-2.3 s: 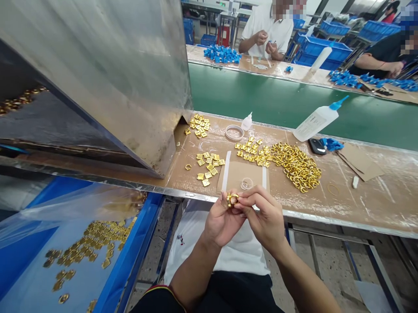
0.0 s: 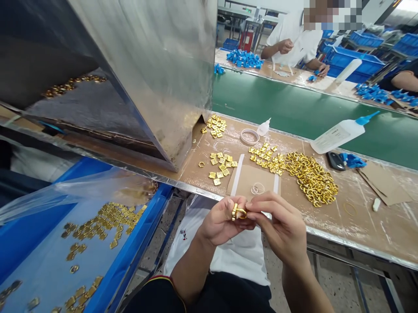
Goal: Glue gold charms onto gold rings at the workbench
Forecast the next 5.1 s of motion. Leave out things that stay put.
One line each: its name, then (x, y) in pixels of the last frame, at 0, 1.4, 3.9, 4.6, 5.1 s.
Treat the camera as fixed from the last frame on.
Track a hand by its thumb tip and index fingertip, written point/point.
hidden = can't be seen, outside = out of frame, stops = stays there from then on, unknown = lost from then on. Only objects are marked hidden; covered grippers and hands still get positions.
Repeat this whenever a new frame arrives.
gold ring with square charm attached: (238, 212) (230, 197) (228, 194) (227, 189) (240, 199)
left hand: (236, 201)/(237, 215) (229, 181)/(230, 198) (224, 177)/(229, 196) (225, 177)/(227, 189) (246, 205)/(242, 203)
right hand: (249, 210)/(245, 213) (239, 200)/(234, 203) (240, 203)/(239, 202) (240, 196)/(238, 197) (245, 207)/(243, 199)

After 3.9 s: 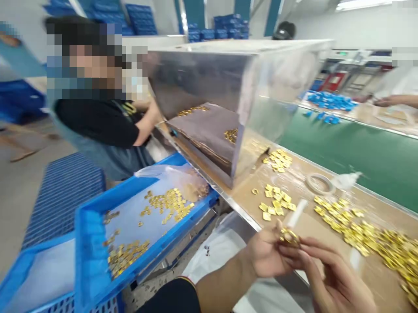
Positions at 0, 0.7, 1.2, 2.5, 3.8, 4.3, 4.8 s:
gold ring with square charm attached: (289, 237) (289, 232) (306, 252) outside hidden hidden hidden
square gold charm: (263, 207) (263, 207) (263, 207) (263, 207) (263, 207) (278, 220) (298, 238)
left hand: (289, 218)/(289, 241) (286, 217)/(286, 231) (313, 264)/(307, 257) outside (256, 207)/(259, 206) (266, 208)/(265, 209) (306, 237)/(299, 234)
right hand: (302, 257)/(301, 254) (307, 249)/(305, 248) (315, 265)/(311, 254) outside (381, 275)/(380, 277) (376, 290)/(375, 293) (346, 278)/(345, 271)

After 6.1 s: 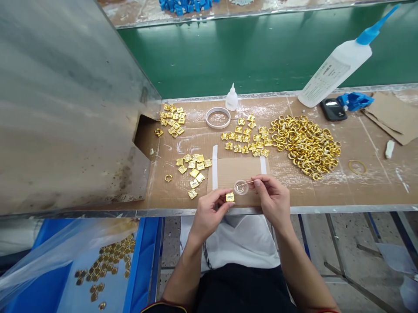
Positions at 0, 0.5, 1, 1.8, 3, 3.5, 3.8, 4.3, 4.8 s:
thin glue applicator stick: (248, 183) (244, 201) (236, 203) (236, 203) (249, 186) (248, 185) (252, 192) (236, 201) (235, 201)
right hand: (255, 179)/(251, 181) (254, 200)/(249, 198) (243, 202)/(237, 201) (241, 201)/(235, 201) (255, 189)/(248, 189) (254, 182)/(249, 184) (260, 190)/(255, 190) (242, 200)/(236, 200) (240, 200)/(236, 201)

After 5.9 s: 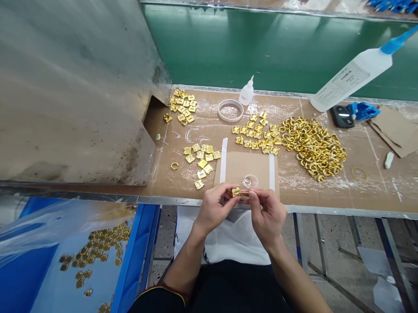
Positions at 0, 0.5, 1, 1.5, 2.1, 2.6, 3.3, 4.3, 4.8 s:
thin glue applicator stick: (245, 193) (245, 194) (245, 194) (245, 194) (255, 180) (255, 192) (245, 195) stops
right hand: (250, 193)/(247, 194) (251, 193)/(248, 196) (251, 194)/(248, 198) (252, 194)/(249, 198) (259, 180)/(255, 184) (265, 188)/(262, 190) (250, 194)/(246, 195) stops

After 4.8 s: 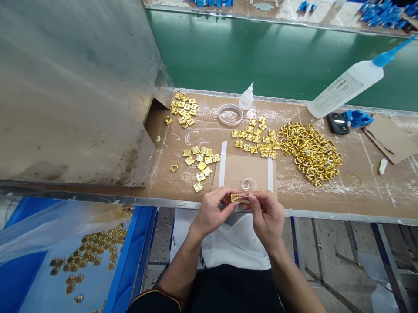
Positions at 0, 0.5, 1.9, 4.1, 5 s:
square gold charm: (234, 198) (234, 197) (228, 197) hidden (323, 284)
thin glue applicator stick: (244, 198) (243, 197) (256, 185) hidden hidden
left hand: (237, 201)/(240, 195) (237, 201)/(239, 195) (230, 201)/(236, 187) unknown
right hand: (250, 196)/(245, 198) (248, 197)/(245, 200) (263, 185)/(258, 188) unknown

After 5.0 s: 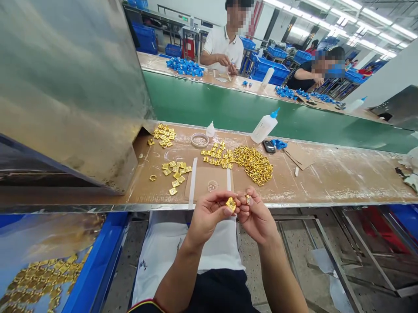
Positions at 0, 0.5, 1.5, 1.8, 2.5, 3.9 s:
square gold charm: (231, 204) (207, 206) (210, 203) (209, 202) (207, 200) (212, 222)
gold ring: (248, 199) (222, 201) (215, 201) (212, 202) (210, 201) (214, 215)
left hand: (234, 209)/(236, 197) (208, 212)/(213, 198) (215, 208)/(212, 197) (216, 208)/(213, 196) (215, 204)/(209, 195) (213, 228)/(212, 216)
right hand: (247, 200)/(248, 195) (223, 200)/(223, 196) (215, 201)/(211, 199) (215, 202)/(209, 201) (210, 198)/(204, 201) (216, 218)/(213, 219)

